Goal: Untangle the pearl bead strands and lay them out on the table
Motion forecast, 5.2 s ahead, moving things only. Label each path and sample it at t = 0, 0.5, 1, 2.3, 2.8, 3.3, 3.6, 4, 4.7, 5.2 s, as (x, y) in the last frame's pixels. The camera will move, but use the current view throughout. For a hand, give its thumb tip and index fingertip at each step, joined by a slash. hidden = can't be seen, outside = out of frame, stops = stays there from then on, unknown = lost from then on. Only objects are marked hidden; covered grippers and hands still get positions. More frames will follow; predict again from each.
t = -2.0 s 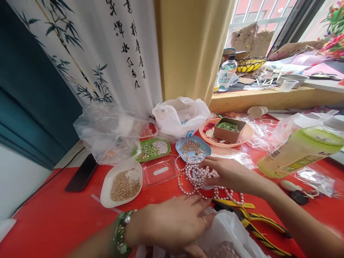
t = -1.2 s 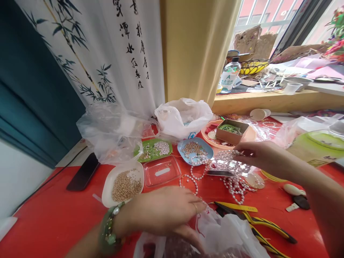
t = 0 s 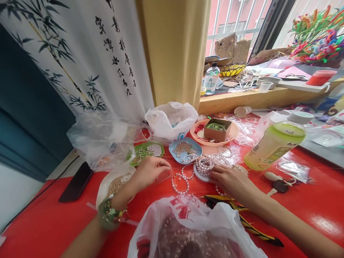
white plastic bag with red print holding pearls: (192, 231) (192, 231) (192, 231) hidden outside stops
thin clear beading thread: (175, 171) (156, 171) hidden (146, 184) (164, 171) (161, 170) (163, 174) (166, 165) stops
left hand: (170, 168)/(172, 170) (150, 180)/(147, 184) (99, 156)/(102, 159) (157, 160)/(155, 162) (160, 172)/(161, 176) (163, 177)/(164, 187) (160, 180)/(160, 189) (146, 155)/(149, 154) (165, 167)/(162, 166) (164, 167)/(163, 168)
right hand: (212, 176)/(212, 182) (214, 167)/(215, 173) (216, 174)/(208, 167) unknown

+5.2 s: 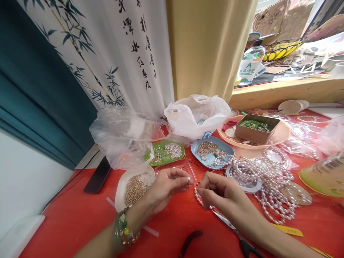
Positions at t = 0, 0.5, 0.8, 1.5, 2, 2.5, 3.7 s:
pearl bracelet loop: (203, 195) (203, 195) (203, 195) (203, 195) (203, 195) (206, 190) (211, 177)
thin clear beading thread: (193, 177) (217, 161) (321, 130) hidden hidden hidden hidden
left hand: (191, 179)/(188, 178) (185, 180)/(187, 181) (194, 205)/(197, 208) (177, 161)/(178, 161) (205, 180)/(209, 180) (206, 180)/(203, 180) (162, 158)/(170, 162)
right hand: (201, 192)/(203, 198) (248, 149)/(251, 159) (326, 130)/(341, 142) unknown

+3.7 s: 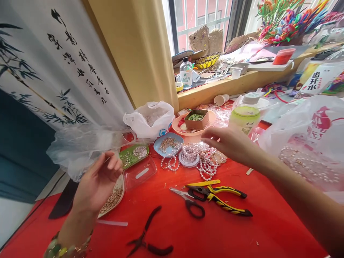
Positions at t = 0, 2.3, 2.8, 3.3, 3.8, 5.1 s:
yellow and black pliers: (218, 196) (273, 188) (267, 184) stops
right hand: (203, 139)/(204, 142) (216, 182)/(213, 184) (239, 130)/(238, 133) (190, 174)/(182, 160) (173, 207)/(173, 217) (170, 168)/(170, 175)

